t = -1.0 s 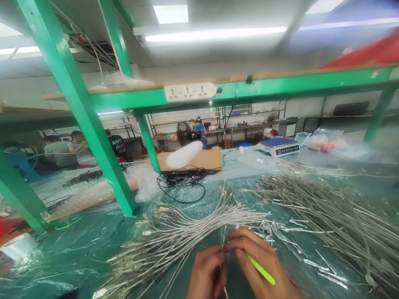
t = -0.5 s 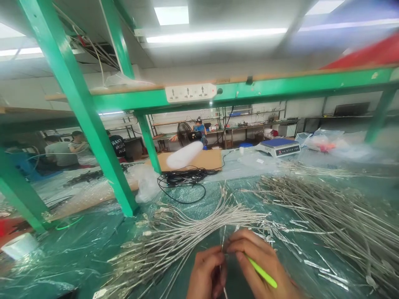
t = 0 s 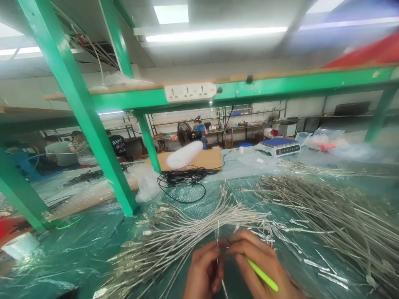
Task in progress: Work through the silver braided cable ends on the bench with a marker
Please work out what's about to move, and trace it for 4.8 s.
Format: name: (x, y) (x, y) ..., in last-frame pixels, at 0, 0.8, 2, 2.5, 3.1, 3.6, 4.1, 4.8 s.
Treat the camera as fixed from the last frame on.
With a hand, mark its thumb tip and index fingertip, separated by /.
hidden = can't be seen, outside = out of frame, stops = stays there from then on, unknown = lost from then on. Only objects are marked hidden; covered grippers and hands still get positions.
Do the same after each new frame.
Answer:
lime green pen-shaped tool: (259, 272) (256, 265) (265, 255) (262, 257) (258, 263) (259, 263) (258, 261) (257, 268)
left hand: (220, 246)/(229, 245) (225, 251)/(230, 263) (228, 249)/(235, 249) (229, 248)/(236, 248) (223, 245)/(224, 247) (221, 244)/(226, 244) (224, 245)/(228, 249) (223, 245)/(225, 251)
right hand: (240, 257)/(228, 261) (240, 251)/(227, 252) (248, 242)/(238, 241) (246, 242)/(236, 240) (239, 251)/(232, 267) (239, 248)/(235, 266) (239, 249)/(236, 269) (237, 253)/(234, 273)

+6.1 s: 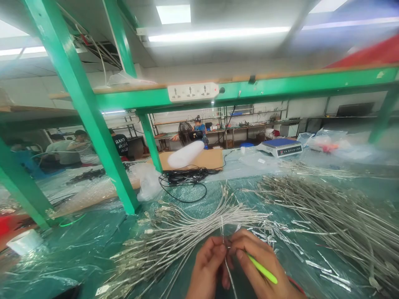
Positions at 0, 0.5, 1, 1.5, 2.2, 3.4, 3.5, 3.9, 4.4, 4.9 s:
lime green pen-shaped tool: (259, 267) (255, 271) (256, 262) (258, 263) (259, 261) (261, 262) (260, 262) (263, 273) (268, 250) (254, 267)
right hand: (239, 251)/(232, 266) (236, 258)/(227, 266) (238, 248)/(229, 255) (237, 251)/(228, 264) (239, 247)/(229, 252) (242, 246)/(233, 254) (240, 249)/(229, 251) (238, 257)/(226, 253) (253, 234)/(242, 225) (237, 254)/(224, 249)

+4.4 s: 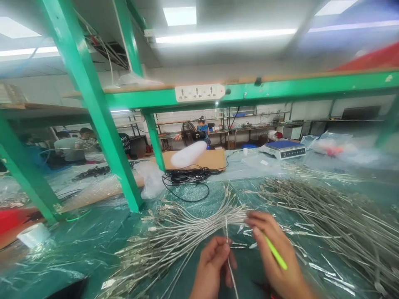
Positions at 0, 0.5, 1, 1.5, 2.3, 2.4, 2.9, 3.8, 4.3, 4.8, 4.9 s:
lime green pen-shaped tool: (273, 250) (259, 265) (269, 255) (265, 263) (262, 267) (261, 267) (263, 265) (265, 265) (263, 248) (259, 240) (259, 241)
right hand: (258, 234)/(247, 225) (242, 252)/(229, 247) (252, 243)/(240, 235) (248, 248)/(241, 259) (244, 254)/(233, 262) (244, 252)/(234, 261) (245, 248)/(236, 258) (247, 249)/(236, 259) (247, 236)/(242, 244) (239, 240)/(237, 238) (238, 239)/(238, 242)

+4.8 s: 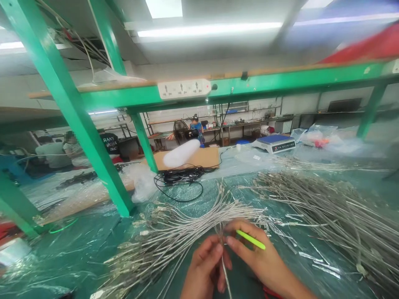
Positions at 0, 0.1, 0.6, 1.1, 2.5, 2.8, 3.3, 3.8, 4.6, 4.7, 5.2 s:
lime green pen-shaped tool: (248, 238) (248, 238) (253, 233) (258, 250) (252, 248) (253, 249) (254, 247) (253, 249) (254, 259) stops
left hand: (222, 244)/(229, 243) (224, 245)/(230, 245) (225, 244)/(230, 250) (215, 237)/(220, 245) (219, 239)/(223, 252) (218, 239)/(222, 250) (218, 239)/(222, 252) (221, 241)/(225, 253) (217, 239)/(222, 249) stops
right hand: (229, 239)/(227, 238) (228, 239)/(228, 241) (232, 228)/(234, 239) (236, 237)/(229, 243) (232, 240)/(226, 253) (232, 240)/(227, 254) (233, 238)/(227, 251) (233, 241)/(226, 255) (233, 248)/(226, 258) (233, 248)/(225, 257) (233, 248)/(224, 254)

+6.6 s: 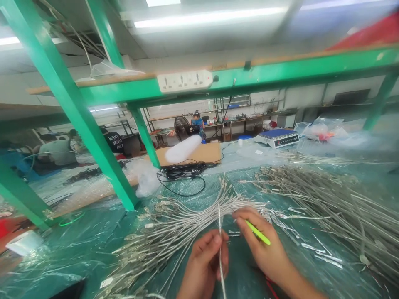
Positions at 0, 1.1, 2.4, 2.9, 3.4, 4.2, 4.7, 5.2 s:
lime green pen-shaped tool: (256, 232) (257, 227) (253, 238) (272, 230) (257, 230) (250, 237) (249, 238) (245, 247)
silver braided cable: (221, 262) (236, 257) (231, 259) (222, 257) (226, 256) (231, 260) (231, 261) (226, 262)
left hand: (221, 234)/(229, 240) (238, 250)/(250, 262) (229, 238)/(232, 247) (212, 225)/(214, 232) (220, 229)/(222, 234) (227, 237)/(225, 244) (226, 237)/(225, 240) (221, 232)/(220, 249)
right hand: (240, 219)/(235, 218) (233, 227)/(236, 237) (230, 231)/(232, 240) (245, 216)/(248, 230) (239, 217)/(231, 225) (228, 231)/(232, 245) (227, 233)/(232, 247) (225, 242)/(230, 257)

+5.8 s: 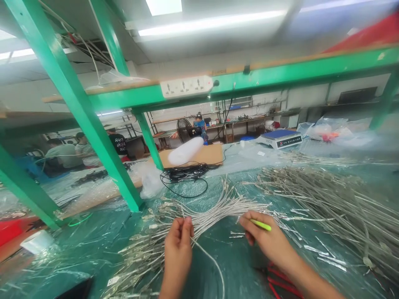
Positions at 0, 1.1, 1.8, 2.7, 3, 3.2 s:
lime green pen-shaped tool: (258, 223) (237, 278) stops
silver braided cable: (211, 258) (221, 265) (217, 246) (210, 261) (209, 260) (210, 264)
left hand: (195, 221)/(195, 235) (224, 237)/(223, 251) (231, 243)/(232, 248) (222, 238)/(219, 251) (221, 238)/(216, 253) (219, 236)/(219, 252)
right hand: (236, 225)/(245, 240) (230, 247)/(228, 251) (231, 236)/(240, 255) (230, 247)/(223, 246) (230, 248)/(221, 247) (231, 247)/(227, 250)

